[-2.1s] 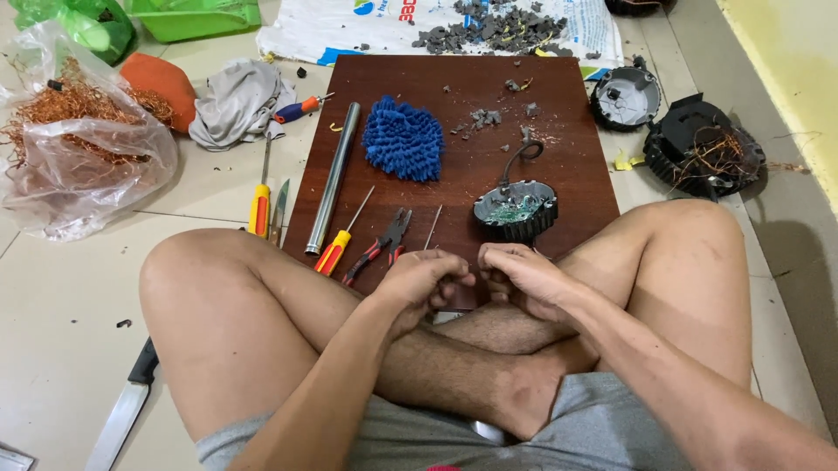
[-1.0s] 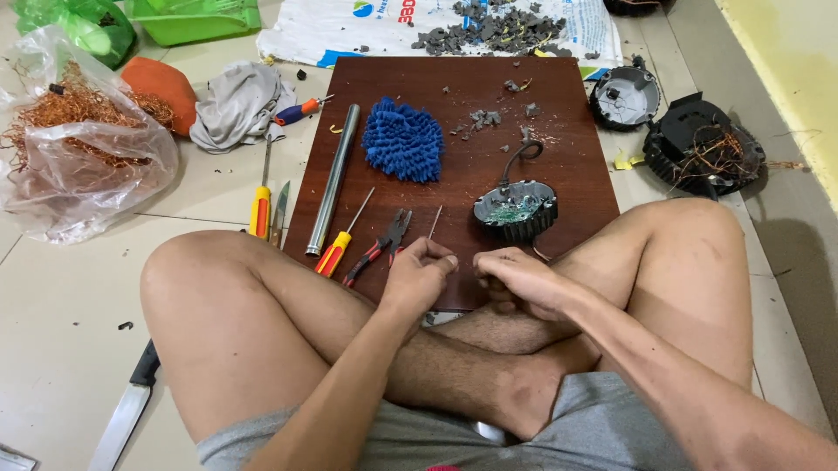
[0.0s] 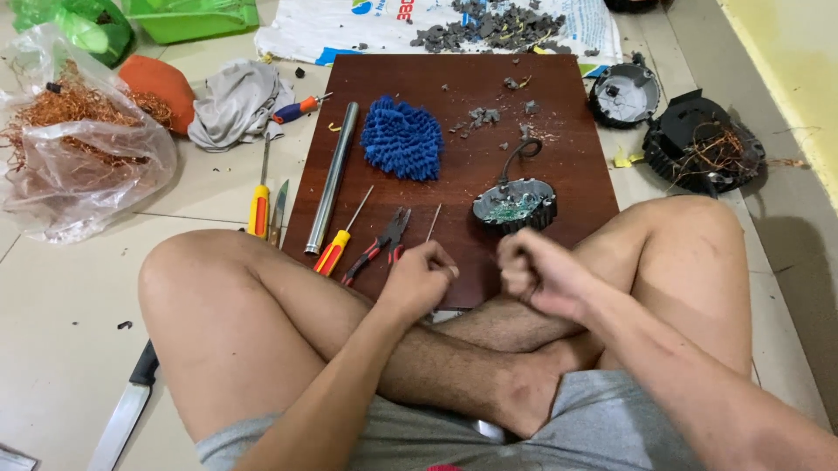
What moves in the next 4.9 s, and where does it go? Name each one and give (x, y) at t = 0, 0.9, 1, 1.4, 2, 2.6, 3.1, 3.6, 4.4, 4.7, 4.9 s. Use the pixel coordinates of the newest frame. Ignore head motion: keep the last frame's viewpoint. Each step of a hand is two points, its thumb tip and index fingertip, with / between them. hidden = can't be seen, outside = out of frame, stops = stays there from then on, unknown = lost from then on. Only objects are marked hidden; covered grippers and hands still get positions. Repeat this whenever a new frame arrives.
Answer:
small copper wire coil: (456, 271) (437, 272) (436, 273) (461, 264) (463, 267) stops
left hand: (454, 275)/(455, 268) (432, 256)/(446, 270) (436, 259)/(446, 272) (461, 263)/(465, 278) (439, 283)/(451, 280) (457, 271)/(460, 266) (465, 282)/(462, 266) (462, 275)/(461, 273) (464, 276)/(463, 267) (460, 270)/(459, 261) (458, 268)/(458, 263)
right hand: (500, 245)/(516, 250) (685, 122)/(681, 121) (722, 111)/(710, 116) (459, 277)/(453, 257) (652, 128)/(631, 141) (474, 273)/(471, 263) (473, 269)/(470, 272) (476, 272)/(470, 263) (470, 274)/(473, 284) (477, 267)/(473, 265) (473, 270)/(465, 260)

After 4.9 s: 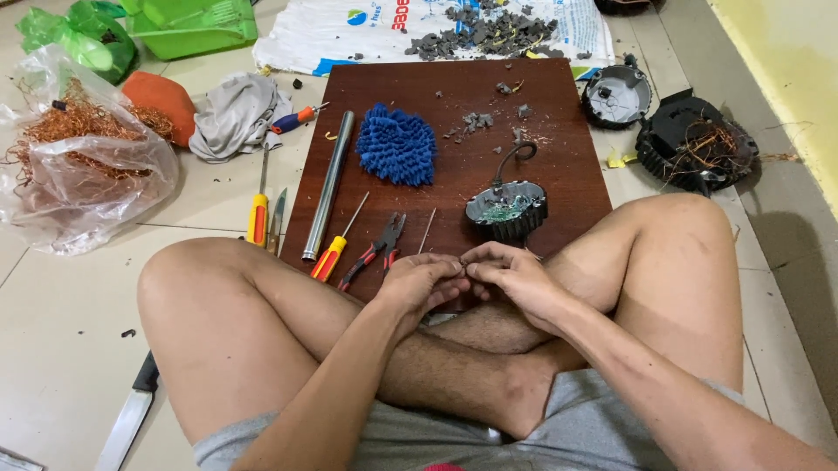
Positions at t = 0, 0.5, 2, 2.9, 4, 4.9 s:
red and black pliers: (382, 247) (382, 247) (388, 241) (430, 254) stops
small copper wire coil: (465, 268) (466, 269) (475, 261) (483, 238) (481, 246) (473, 236)
left hand: (456, 267)/(456, 263) (461, 273)/(460, 272) (422, 270)/(385, 244) (407, 277)/(408, 257) (406, 266)/(411, 245) (408, 263)/(407, 246)
right hand: (470, 269)/(462, 259) (470, 270)/(466, 267) (478, 259)/(477, 259) (493, 239)/(487, 236) (484, 243)/(490, 244) (487, 243)/(484, 241)

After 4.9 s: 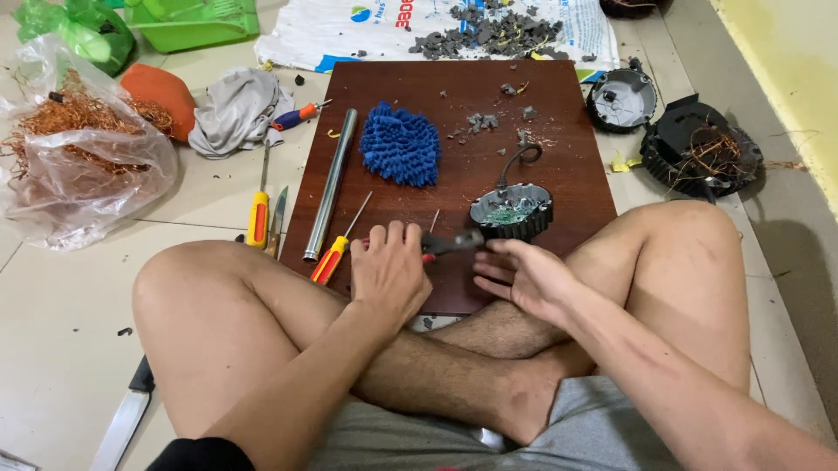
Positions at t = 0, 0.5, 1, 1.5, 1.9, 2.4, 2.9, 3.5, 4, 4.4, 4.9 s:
red and black pliers: (432, 247) (445, 244) (452, 230) (456, 241) (437, 241) (434, 258) (381, 243) (394, 259) stops
small copper wire coil: (477, 237) (453, 201) (451, 186) (455, 199) (460, 204) (486, 257) (487, 249) (473, 266) (469, 272) (473, 273) (478, 272)
left hand: (410, 263)/(409, 246) (452, 279)/(430, 266) (469, 250)/(443, 257) (466, 263)/(451, 272) (430, 266)/(417, 259) (414, 272)/(417, 249) (394, 251)/(366, 239) (470, 280)/(470, 264) (467, 276)/(462, 272) (468, 275)/(469, 271) (474, 275)/(474, 275)
right hand: (491, 244)/(487, 241) (431, 334)/(421, 293) (431, 301)/(445, 274) (447, 300)/(440, 293) (479, 256)/(469, 247) (489, 252)/(486, 260) (491, 245)/(490, 251) (476, 265)/(475, 264) (474, 273)/(472, 269) (473, 273)/(472, 269) (478, 273)/(480, 272)

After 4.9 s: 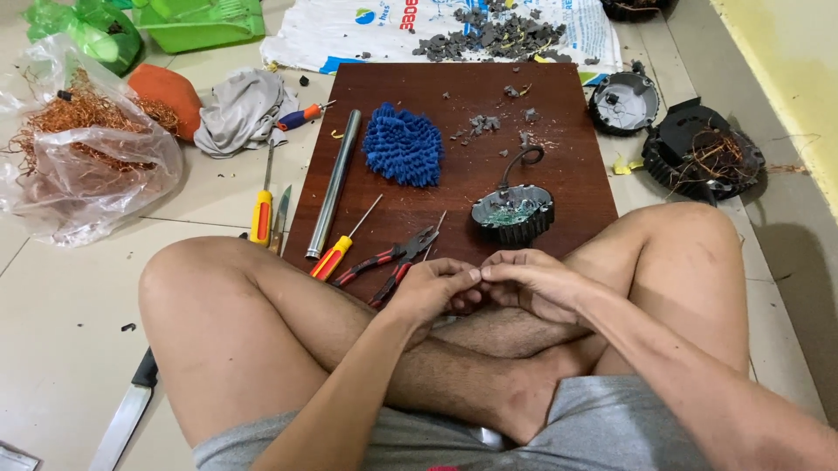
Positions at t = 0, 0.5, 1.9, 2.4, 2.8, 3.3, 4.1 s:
left hand: (476, 275)/(476, 275) (482, 286)/(475, 266) (470, 281)/(468, 264) (477, 281)/(471, 273) (468, 278)/(472, 269) (468, 279)/(472, 272) (455, 267)/(456, 267)
right hand: (479, 273)/(482, 273) (476, 271)/(482, 276) (474, 270)/(475, 271) (477, 267)/(477, 270) (479, 260)/(477, 262) (468, 263)/(473, 265) (474, 264)/(475, 256)

